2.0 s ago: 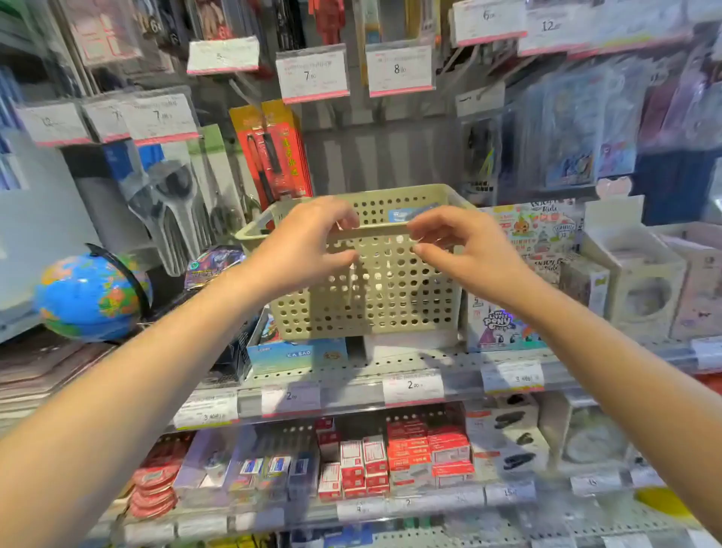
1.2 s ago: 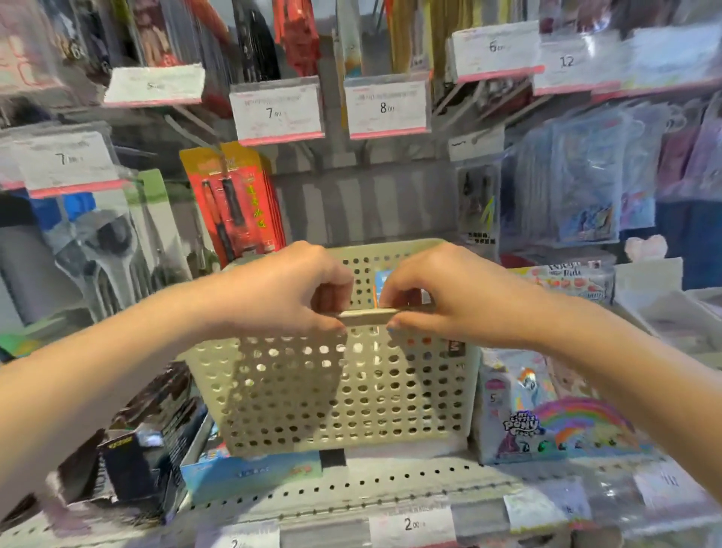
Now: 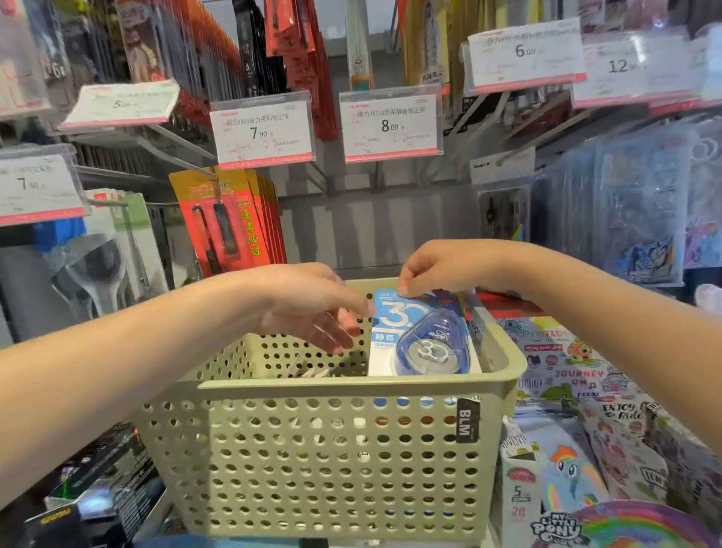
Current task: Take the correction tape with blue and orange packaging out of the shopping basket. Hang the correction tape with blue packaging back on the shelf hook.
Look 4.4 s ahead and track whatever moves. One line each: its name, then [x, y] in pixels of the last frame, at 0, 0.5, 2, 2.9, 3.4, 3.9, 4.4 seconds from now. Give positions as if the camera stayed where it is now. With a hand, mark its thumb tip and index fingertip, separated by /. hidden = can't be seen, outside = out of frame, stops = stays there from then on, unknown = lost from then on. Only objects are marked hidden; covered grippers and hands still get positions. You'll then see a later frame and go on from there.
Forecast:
blue correction tape pack: [420, 337] [407, 317] [296, 308] [332, 274] [380, 244] [413, 209] [412, 186]
orange correction tape pack: hidden hidden [418, 335] [417, 266] [468, 226] [533, 225] [526, 210]
left hand: [374, 319]/[368, 325] [370, 291]/[378, 290] [327, 248]/[328, 281] [389, 204]/[381, 250] [421, 155]/[422, 177] [474, 90]/[481, 54] [491, 56]/[506, 18]
right hand: [396, 290]/[405, 303] [390, 256]/[387, 264] [403, 286]/[404, 296] [432, 212]/[405, 216] [484, 233]/[466, 192] [552, 223]/[542, 175] [538, 205]/[541, 150]

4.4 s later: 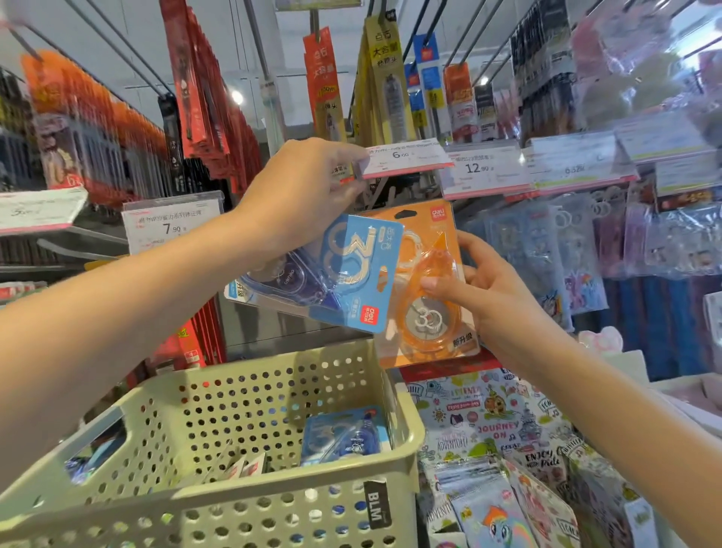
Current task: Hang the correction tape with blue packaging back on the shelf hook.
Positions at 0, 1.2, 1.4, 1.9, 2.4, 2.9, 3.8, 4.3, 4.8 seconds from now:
blue correction tape pack: [318, 271] [319, 280] [320, 278] [322, 280] [335, 281] [352, 276] [405, 266] [405, 272] [398, 254]
orange correction tape pack: [423, 284] [403, 267] [400, 268] [396, 271] hidden hidden [348, 278] stops
left hand: [368, 167]/[379, 138] [362, 184]/[371, 146] [364, 180]/[372, 140] [367, 185]/[371, 144] [370, 182]/[370, 145] [372, 174]/[371, 143] [369, 167]/[373, 143] [361, 166]/[365, 156] [361, 166]/[366, 163]
right hand: [423, 284]/[427, 233] [394, 265]/[407, 229] [388, 271]/[392, 242] [376, 268]/[389, 247] [384, 293]/[409, 256] [348, 344]/[350, 301] [440, 239]/[433, 224] [424, 230]/[416, 214] [420, 212]/[412, 205]

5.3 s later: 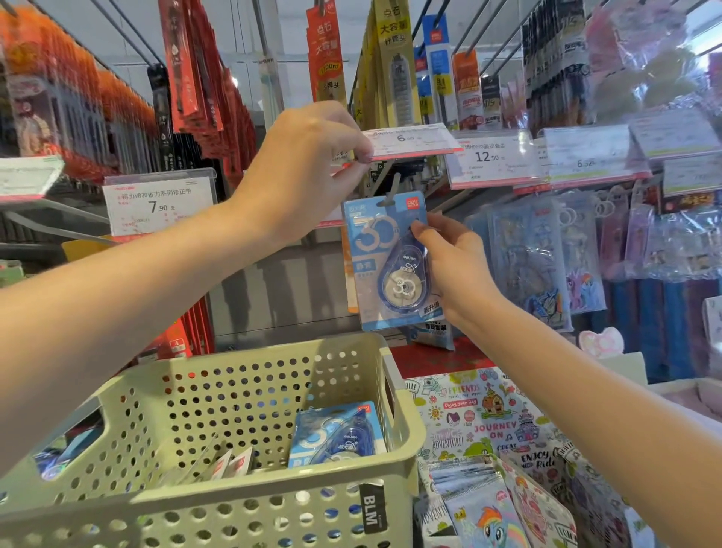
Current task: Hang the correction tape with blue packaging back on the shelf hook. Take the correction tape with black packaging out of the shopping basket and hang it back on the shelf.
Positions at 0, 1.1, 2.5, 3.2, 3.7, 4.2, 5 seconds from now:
blue correction tape pack: [391, 262] [374, 263] [326, 271] stops
blue correction tape pack: [336, 437] [336, 437] [335, 435] [241, 403] [198, 409] [196, 402] [176, 406]
black correction tape pack: hidden hidden hidden [338, 439] [338, 439] [338, 432] [312, 390]
left hand: [364, 157]/[367, 152] [350, 189]/[364, 161] [298, 431]/[294, 428] [233, 355]/[250, 357] [190, 359]/[199, 364] [222, 355]/[229, 355] [260, 329]/[255, 351]
right hand: [414, 222]/[414, 215] [404, 233]/[415, 220] [323, 401]/[310, 399] [305, 332]/[287, 347] [325, 412]/[313, 410] [336, 417]/[332, 425] [308, 329]/[283, 345]

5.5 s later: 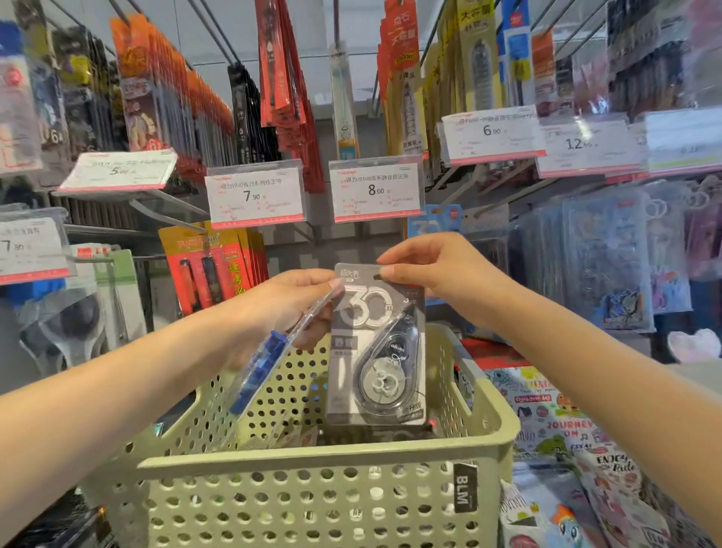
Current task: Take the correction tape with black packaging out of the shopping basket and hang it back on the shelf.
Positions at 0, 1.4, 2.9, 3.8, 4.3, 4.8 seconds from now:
blue correction tape pack: [282, 350] [391, 255] [387, 246] [388, 246] [393, 248] [413, 248]
black correction tape pack: [377, 345] [528, 282] [492, 243] [466, 250] [423, 254] [423, 254]
left hand: [350, 284]/[352, 305] [450, 167]/[456, 99] [459, 157]/[465, 104] [462, 155]/[468, 105] [455, 158]/[463, 107] [455, 157]/[462, 106]
right hand: [379, 275]/[374, 265] [528, 302]/[516, 264] [482, 252]/[478, 231] [440, 255]/[445, 247] [450, 265]/[492, 222] [377, 305]/[385, 254]

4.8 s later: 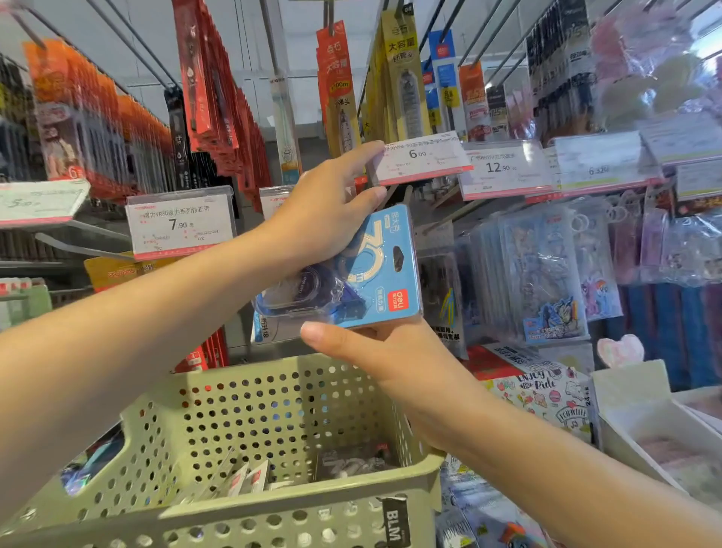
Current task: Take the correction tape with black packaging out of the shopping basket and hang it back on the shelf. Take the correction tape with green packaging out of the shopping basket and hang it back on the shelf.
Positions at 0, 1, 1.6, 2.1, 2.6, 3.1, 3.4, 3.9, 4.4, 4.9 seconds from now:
blue correction tape pack: [338, 275] [412, 296] [421, 255] [412, 268] [395, 272] [392, 273] [388, 274] [364, 271] stops
left hand: [383, 181]/[388, 133] [394, 150]/[385, 154] [384, 158]/[389, 143] [385, 162]/[388, 148] [383, 165]/[384, 154] [381, 163]/[381, 158] [379, 209]/[375, 161] [333, 358]/[316, 346] [313, 452]/[310, 445] [320, 464]/[316, 467]
right hand: [300, 336]/[308, 282] [432, 277]/[424, 255] [437, 236]/[426, 220] [425, 246]/[418, 232] [407, 256]/[401, 244] [401, 260]/[407, 246] [406, 263]/[419, 231] [337, 371]/[328, 367] [341, 450]/[338, 436] [362, 439]/[351, 432]

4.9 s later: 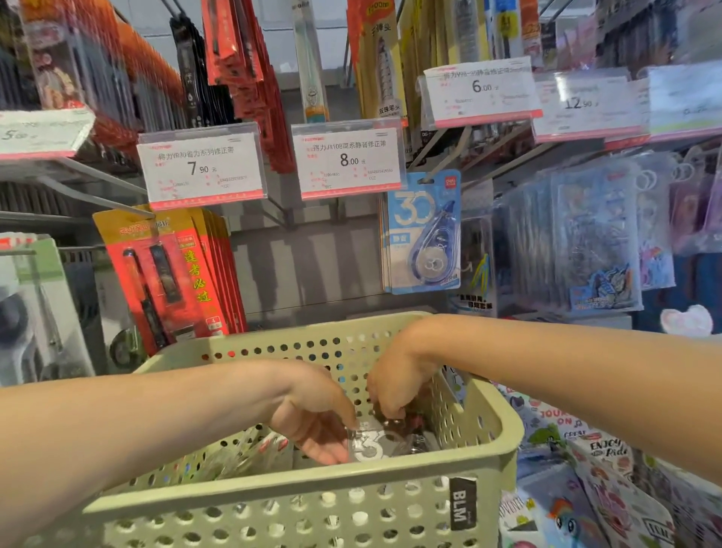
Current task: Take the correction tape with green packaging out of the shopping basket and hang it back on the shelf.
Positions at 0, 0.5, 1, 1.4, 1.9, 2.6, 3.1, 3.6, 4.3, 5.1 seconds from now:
black correction tape pack: [389, 441] [383, 430] [304, 425] [277, 426] [273, 423] [241, 412] [233, 368] [242, 332] [338, 306] [353, 256]
black correction tape pack: hidden hidden [389, 451] [389, 451] [379, 435] [364, 412] [357, 357] [375, 310] [480, 265] [487, 225]
left hand: [352, 433]/[348, 437] [348, 403]/[360, 407] [295, 373]/[302, 376] [271, 369]/[281, 368] [274, 368]/[285, 363] [307, 318]/[301, 344] [330, 275]/[322, 308] [339, 231]/[326, 269] [394, 178]/[390, 191] [438, 121]/[458, 56]
right hand: [394, 409]/[378, 401] [395, 387]/[387, 403] [392, 392]/[383, 398] unknown

